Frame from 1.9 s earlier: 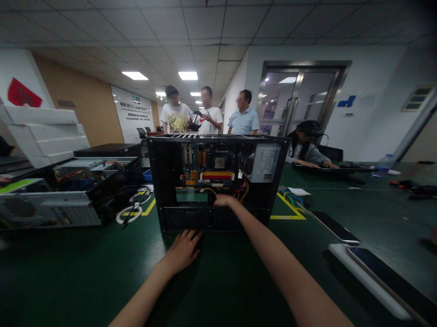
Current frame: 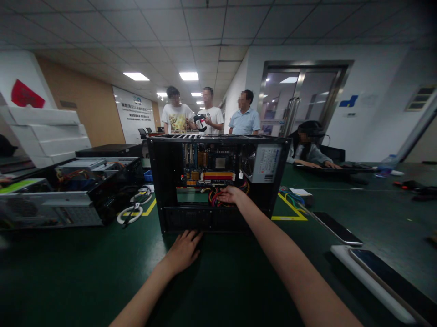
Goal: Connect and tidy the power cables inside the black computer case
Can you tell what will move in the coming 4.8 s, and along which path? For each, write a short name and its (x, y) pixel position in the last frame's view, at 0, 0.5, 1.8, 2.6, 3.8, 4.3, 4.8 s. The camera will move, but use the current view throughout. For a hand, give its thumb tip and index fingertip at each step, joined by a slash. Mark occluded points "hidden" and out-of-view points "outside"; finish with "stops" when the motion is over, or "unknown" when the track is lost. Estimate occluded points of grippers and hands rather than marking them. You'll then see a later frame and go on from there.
right hand: (221, 191)/(220, 190) (221, 191)/(220, 189) (217, 189)/(218, 191) (213, 207)/(213, 207) (219, 214)/(218, 213) (212, 204)/(213, 203) (214, 189)/(215, 188)

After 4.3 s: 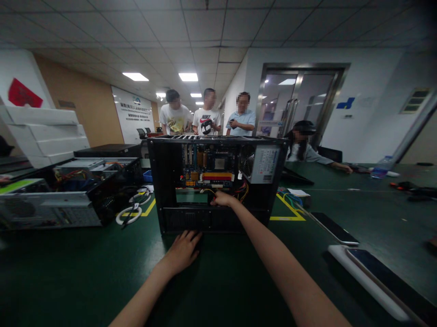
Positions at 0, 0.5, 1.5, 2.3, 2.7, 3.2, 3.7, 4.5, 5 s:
right hand: (211, 205)/(212, 204) (213, 190)/(214, 188) (220, 191)/(220, 190) (219, 190)/(219, 190) (219, 189)/(219, 189) (219, 189)/(219, 189) (217, 187)/(218, 190) (213, 209)/(213, 208) (216, 214)/(215, 216)

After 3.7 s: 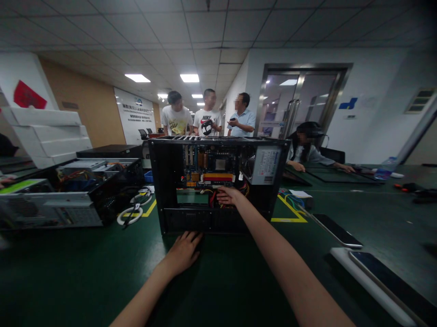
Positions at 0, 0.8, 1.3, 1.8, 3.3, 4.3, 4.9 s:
right hand: (218, 188)/(219, 191) (214, 209)/(214, 209) (217, 215)/(216, 216) (219, 216)/(218, 216) (221, 194)/(221, 193) stops

